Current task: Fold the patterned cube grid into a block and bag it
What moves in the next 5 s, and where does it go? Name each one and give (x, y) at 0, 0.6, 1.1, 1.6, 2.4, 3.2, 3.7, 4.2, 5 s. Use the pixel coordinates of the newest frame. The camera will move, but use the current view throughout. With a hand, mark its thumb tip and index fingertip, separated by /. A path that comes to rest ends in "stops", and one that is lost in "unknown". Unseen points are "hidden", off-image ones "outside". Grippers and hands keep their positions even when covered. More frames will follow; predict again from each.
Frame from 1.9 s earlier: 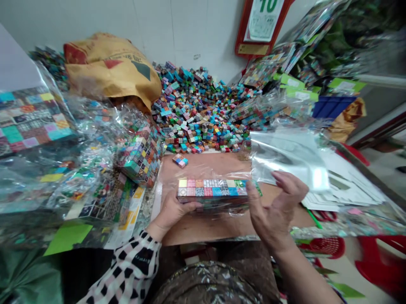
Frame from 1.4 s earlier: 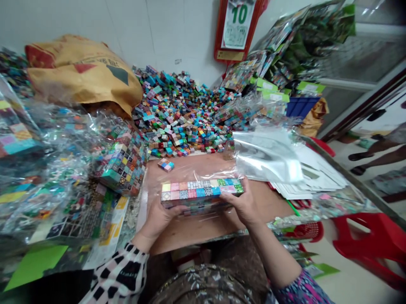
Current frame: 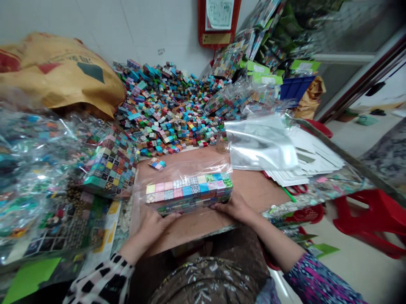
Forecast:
patterned cube block in a clear plastic bag: (189, 193) (190, 193) (191, 193) (189, 192) (190, 192) (188, 192) (190, 197) (191, 197) (200, 198)
right hand: (212, 207)/(212, 188) (243, 174)/(215, 170) (223, 197)/(217, 173) (214, 196)/(215, 176) (212, 196)/(212, 174) (213, 200)/(213, 176) (221, 161)/(223, 160) (226, 151)/(224, 149) (216, 192)/(215, 175)

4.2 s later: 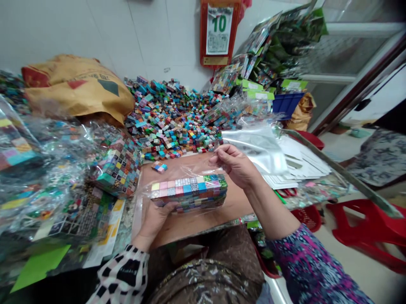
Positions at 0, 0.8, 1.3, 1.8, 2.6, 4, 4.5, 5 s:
patterned cube block in a clear plastic bag: (189, 192) (197, 193) (197, 188) (188, 190) stops
left hand: (179, 199)/(173, 194) (231, 158)/(225, 159) (232, 149)/(225, 158) (173, 180)/(166, 164) (168, 196)/(161, 184) unknown
right hand: (218, 151)/(217, 151) (211, 188)/(211, 175) (211, 189)/(212, 175) (211, 189)/(212, 175) (208, 192)/(212, 175) (151, 181)/(155, 186) (186, 179)/(191, 160) (210, 190)/(214, 176)

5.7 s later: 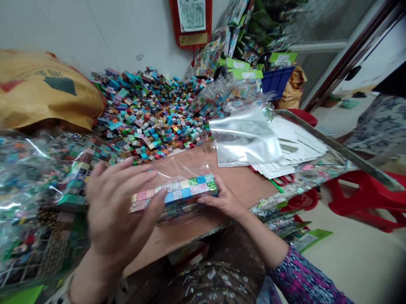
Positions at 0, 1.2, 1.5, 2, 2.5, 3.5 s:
patterned cube block in a clear plastic bag: (176, 197) (172, 196) (174, 196) (175, 198) (180, 199) (185, 197)
left hand: (164, 195)/(154, 174) (136, 217)/(76, 209) (160, 217)/(153, 199) (165, 217)/(163, 202) (160, 225)/(162, 221) (159, 228)/(156, 236)
right hand: (197, 201)/(200, 182) (201, 210)/(200, 179) (202, 211)/(199, 188) (203, 208)/(198, 187) (204, 209)/(199, 187) (207, 206)/(201, 192)

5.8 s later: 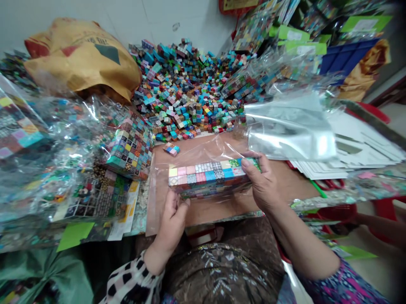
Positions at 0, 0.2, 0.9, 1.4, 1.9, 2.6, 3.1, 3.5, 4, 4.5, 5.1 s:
left hand: (190, 198)/(188, 192) (187, 194)/(187, 197) (186, 195)/(185, 184) (188, 196)/(186, 186) (197, 197)/(193, 191) (194, 186)/(179, 169) (188, 186)/(177, 168) (188, 187)/(177, 168) (188, 187)/(176, 167) (188, 182)/(176, 161) (194, 183)/(182, 162)
right hand: (242, 162)/(242, 156) (243, 162)/(244, 158) (242, 163)/(244, 160) (242, 163)/(244, 159) (241, 163)/(243, 160) (241, 172)/(242, 153) (256, 179)/(253, 162) (257, 164)/(251, 163) (259, 168)/(250, 158) (255, 177)/(246, 160) (254, 177)/(249, 159)

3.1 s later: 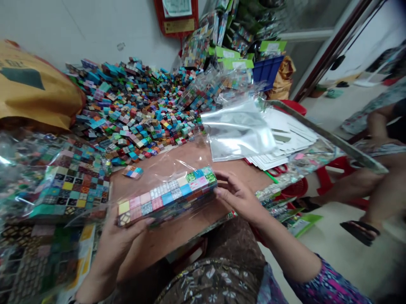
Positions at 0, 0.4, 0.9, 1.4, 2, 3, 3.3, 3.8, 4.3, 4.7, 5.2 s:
left hand: (150, 216)/(136, 199) (151, 216)/(136, 198) (151, 217)/(134, 198) (146, 213)/(132, 191) (155, 211)/(140, 190) (153, 211)/(139, 190) (154, 211)/(138, 190) (153, 213)/(137, 190) (153, 212)/(137, 192) stops
right hand: (215, 189)/(210, 172) (214, 174)/(210, 174) (216, 178)/(207, 169) (214, 187)/(205, 172) (213, 187)/(206, 170) (215, 176)/(212, 178) stops

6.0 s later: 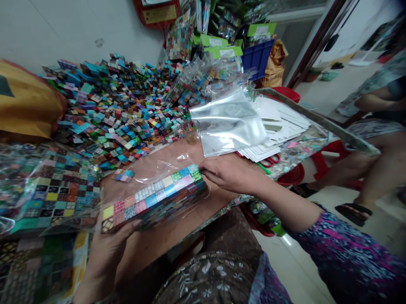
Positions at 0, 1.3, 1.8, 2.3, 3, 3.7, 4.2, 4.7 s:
left hand: (143, 220)/(127, 197) (144, 219)/(122, 201) (143, 220)/(122, 204) (144, 218)/(125, 202) (146, 214)/(128, 200) (144, 217)/(127, 198) (139, 212)/(120, 199) unknown

